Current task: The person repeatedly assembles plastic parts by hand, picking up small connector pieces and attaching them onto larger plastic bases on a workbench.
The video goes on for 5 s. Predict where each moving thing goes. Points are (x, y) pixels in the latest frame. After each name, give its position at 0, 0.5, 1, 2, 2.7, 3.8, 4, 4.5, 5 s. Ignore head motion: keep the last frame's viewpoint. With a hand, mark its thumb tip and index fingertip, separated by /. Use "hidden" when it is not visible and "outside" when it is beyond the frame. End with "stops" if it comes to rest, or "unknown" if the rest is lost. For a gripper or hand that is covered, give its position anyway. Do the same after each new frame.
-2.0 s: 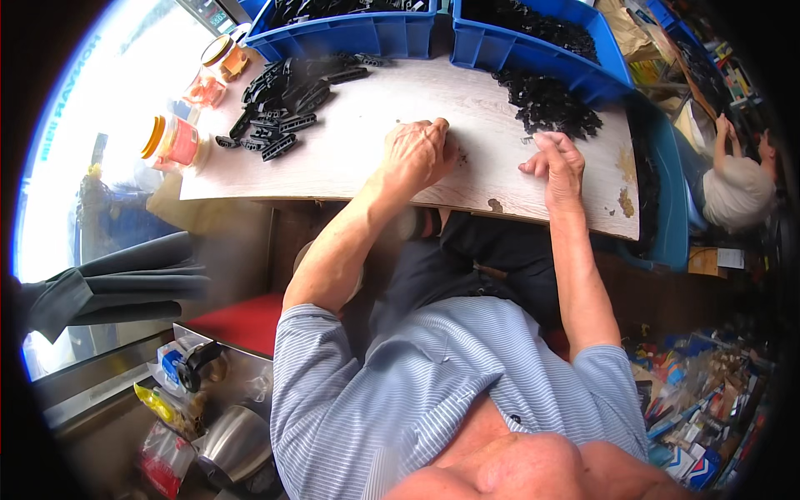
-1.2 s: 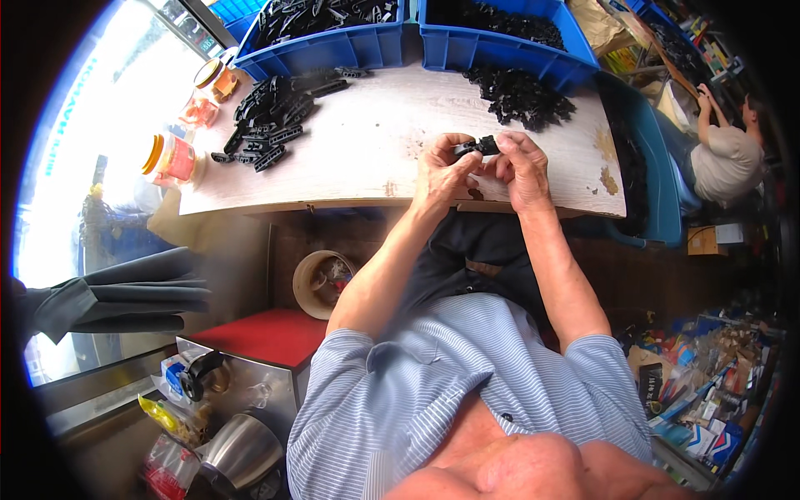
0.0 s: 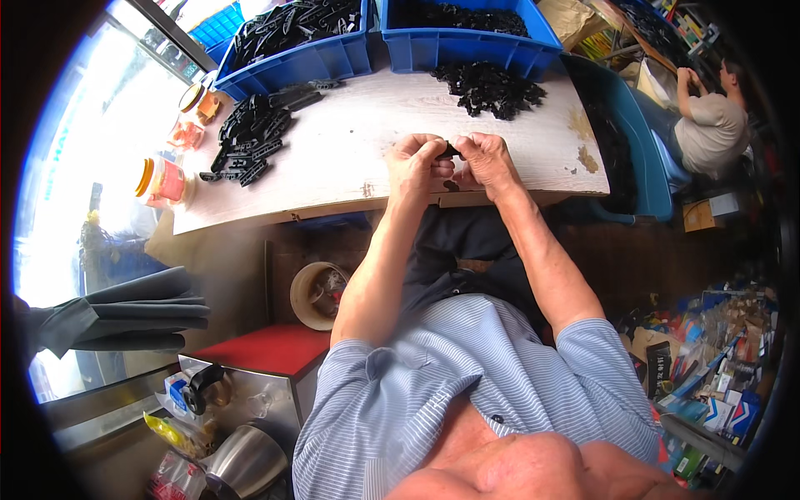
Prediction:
long black plastic base: (449, 150) (471, 142) hidden hidden hidden hidden hidden hidden hidden
long black plastic base: hidden hidden hidden hidden hidden (308, 141) (320, 144) (390, 148) (430, 149)
left hand: (439, 141)/(437, 142) (462, 132)/(463, 136) (462, 103)/(457, 98) (466, 135)/(468, 139) (268, 181)/(256, 168) (314, 148)/(302, 145) (325, 148)/(316, 143) (396, 153)/(385, 148) (430, 157)/(423, 146)
right hand: (452, 139)/(465, 159) (480, 130)/(482, 146) (613, 96)/(604, 109) (479, 132)/(477, 131) (482, 133)/(483, 135) (487, 130)/(488, 134) (489, 129)/(489, 131) (487, 130)/(487, 132) (493, 125)/(489, 127)

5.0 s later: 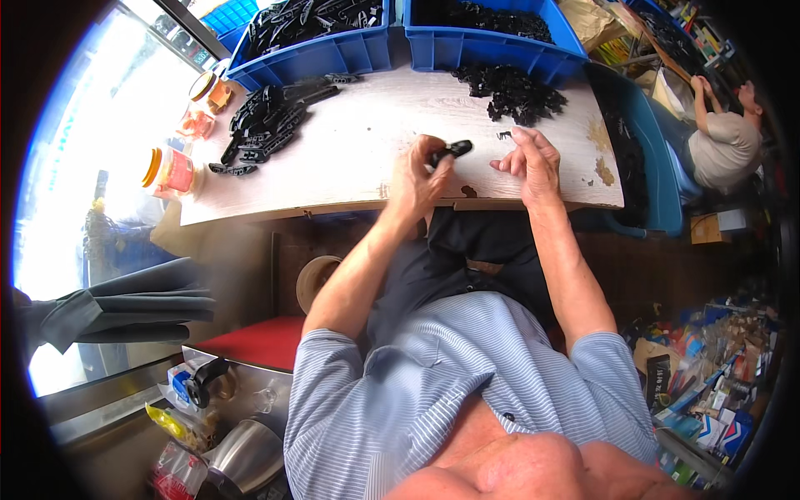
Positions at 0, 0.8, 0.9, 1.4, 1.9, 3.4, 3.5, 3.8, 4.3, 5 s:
long black plastic base: (450, 152) (487, 151) (493, 155) (490, 161) (588, 113) hidden hidden hidden hidden hidden
left hand: (449, 161)/(443, 148) (493, 147)/(495, 147) (489, 143)/(493, 146) (484, 148)/(486, 149) (481, 118)/(485, 113) (476, 136)/(463, 120) (477, 136)/(463, 120) (474, 141)/(465, 126) (262, 161)/(258, 149) (371, 142)/(366, 122)
right hand: (515, 133)/(511, 134) (503, 141)/(501, 139) (503, 143)/(501, 143) (495, 146)/(503, 165) (599, 112)/(593, 136) (488, 136)/(489, 131) (489, 137)/(490, 132) (492, 138)/(493, 137) (501, 133)/(503, 137) (503, 134)/(503, 139)

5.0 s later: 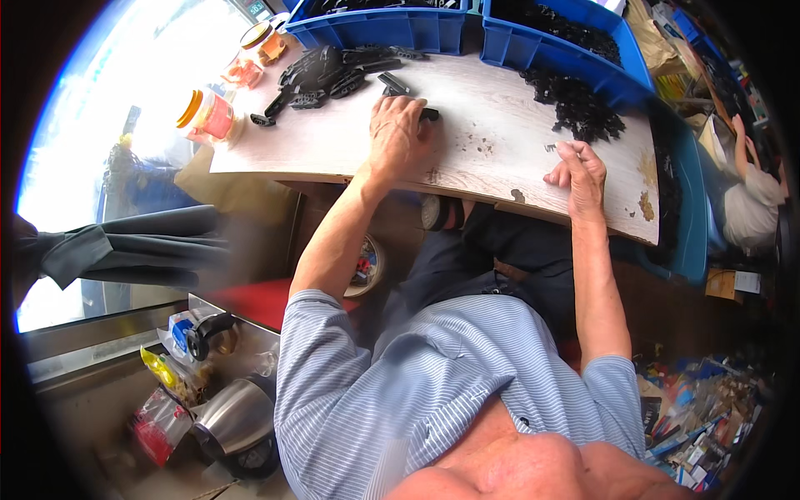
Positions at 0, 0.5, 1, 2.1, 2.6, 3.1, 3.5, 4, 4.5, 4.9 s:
long black plastic base: (425, 114) (449, 113) (527, 152) (550, 160) hidden hidden hidden hidden hidden hidden
long black plastic base: (389, 92) (361, 106) (361, 106) (361, 106) (361, 106) (361, 106) (361, 106) (375, 106) (390, 106) (386, 116)
left hand: (425, 124)/(424, 103) (453, 125)/(447, 109) (536, 159)/(538, 150) (539, 140)/(536, 139) (552, 128)/(553, 127) (566, 158)/(565, 159) (554, 150)/(555, 150) (366, 121)/(372, 95) (399, 110)/(386, 96) (389, 124)/(378, 114)
right hand: (561, 146)/(559, 150) (564, 143)/(561, 143) (551, 148)/(549, 146) (565, 153)/(559, 167) (639, 148)/(631, 154) (571, 143)/(567, 149) (569, 150)/(565, 148) (573, 151)/(572, 152) stops

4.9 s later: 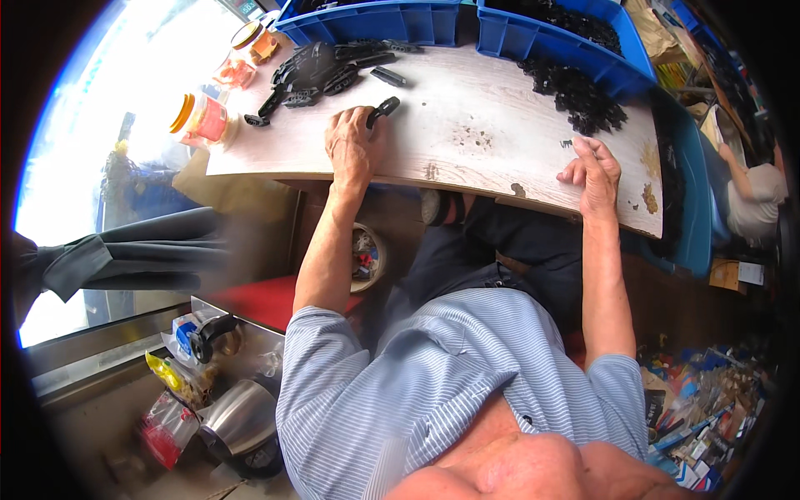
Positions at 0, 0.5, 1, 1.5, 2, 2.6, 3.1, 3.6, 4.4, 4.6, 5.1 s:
long black plastic base: (382, 111) (530, 149) (540, 154) (535, 158) (640, 151) hidden hidden hidden hidden hidden hidden
small black connector with spring: (568, 144) (547, 141) (544, 149) hidden hidden hidden hidden hidden hidden hidden hidden
long black plastic base: (389, 76) (389, 76) (389, 76) (389, 76) (389, 76) (389, 76) (389, 76) (391, 74) (422, 86) (416, 92) (524, 140)
small black connector with spring: hidden hidden hidden hidden hidden (549, 117) (550, 139) (558, 143) (560, 142) (558, 141) (551, 131)
left hand: (385, 119)/(374, 109) (534, 154)/(533, 143) (536, 143)/(539, 143) (529, 142)/(528, 144) (570, 123)/(575, 116) (547, 123)/(547, 110) (543, 134)/(542, 133) (388, 86)/(389, 64) (420, 84)/(411, 85) (419, 96)/(411, 85) (522, 146)/(521, 135)
right hand: (578, 142)/(577, 143) (560, 140)/(556, 139) (553, 143)/(550, 143) (541, 147)/(548, 169) (655, 154)/(642, 161) (606, 145)/(604, 154) (560, 138)/(557, 137) (567, 139)/(567, 144) (568, 140)/(568, 145) (569, 139)/(568, 145) (565, 135)/(561, 133)

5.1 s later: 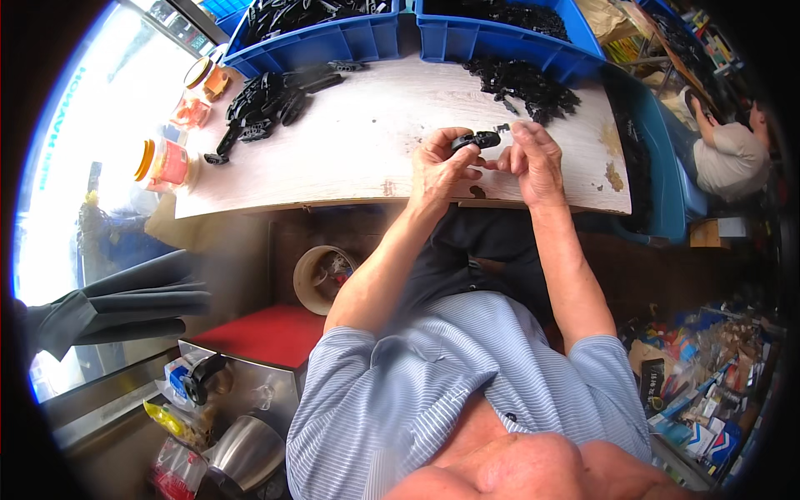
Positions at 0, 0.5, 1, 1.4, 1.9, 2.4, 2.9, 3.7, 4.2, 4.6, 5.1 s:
long black plastic base: (476, 141) (487, 146) (488, 152) (524, 146) hidden hidden hidden hidden hidden hidden hidden
long black plastic base: (216, 159) (216, 159) (216, 159) (216, 159) (216, 159) (216, 159) (254, 147) (332, 129) (331, 136) (384, 138) (480, 149)
small black connector with spring: (510, 106) (510, 106) (510, 106) (510, 106) (514, 126) (517, 146) (523, 138) (520, 136) (517, 136) (519, 131) (494, 143)
left hand: (474, 148)/(472, 137) (494, 147)/(495, 143) (479, 138)/(480, 141) (507, 120)/(508, 106) (510, 116)/(511, 112) (506, 141)/(506, 141) (229, 150)/(222, 138) (334, 135)/(325, 118) (333, 147)/(324, 138) (386, 147)/(377, 136) (487, 156)/(486, 145)
right hand: (516, 130)/(512, 128) (507, 137)/(505, 136) (495, 141)/(500, 161) (543, 139)/(538, 150) (606, 126)/(597, 132) (522, 139)/(525, 145) (530, 130)/(530, 140) (529, 130)/(528, 139) (528, 131)/(528, 137) (532, 129)/(529, 133) (505, 136)/(502, 137)

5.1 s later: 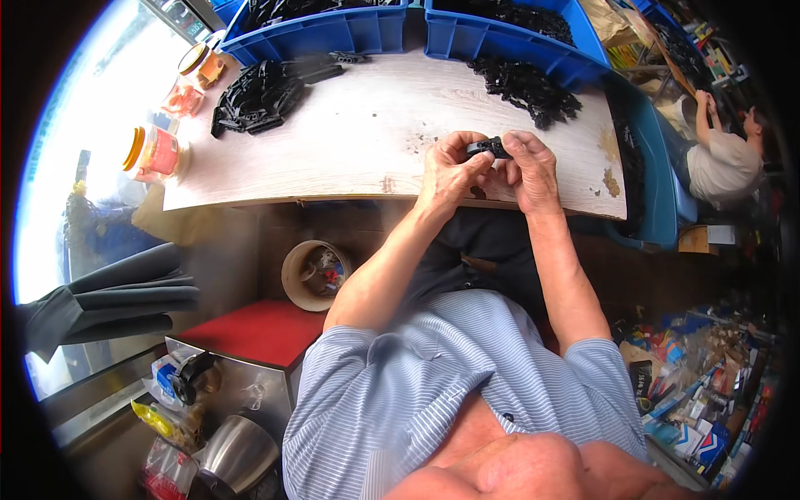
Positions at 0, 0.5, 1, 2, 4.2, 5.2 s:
long black plastic base: hidden hidden hidden hidden (335, 145) (485, 156)
small black connector with spring: hidden hidden hidden hidden (532, 143) (499, 152)
left hand: (490, 156)/(488, 145) (489, 145)/(486, 145) (480, 145)/(478, 142) (509, 123)/(511, 112) (341, 152)/(329, 148) (502, 161)/(498, 154)
right hand: (508, 137)/(505, 138) (502, 140)/(500, 142) (492, 148)/(503, 167) (560, 132)/(557, 138) (542, 141)/(541, 146) (512, 149)/(507, 147)

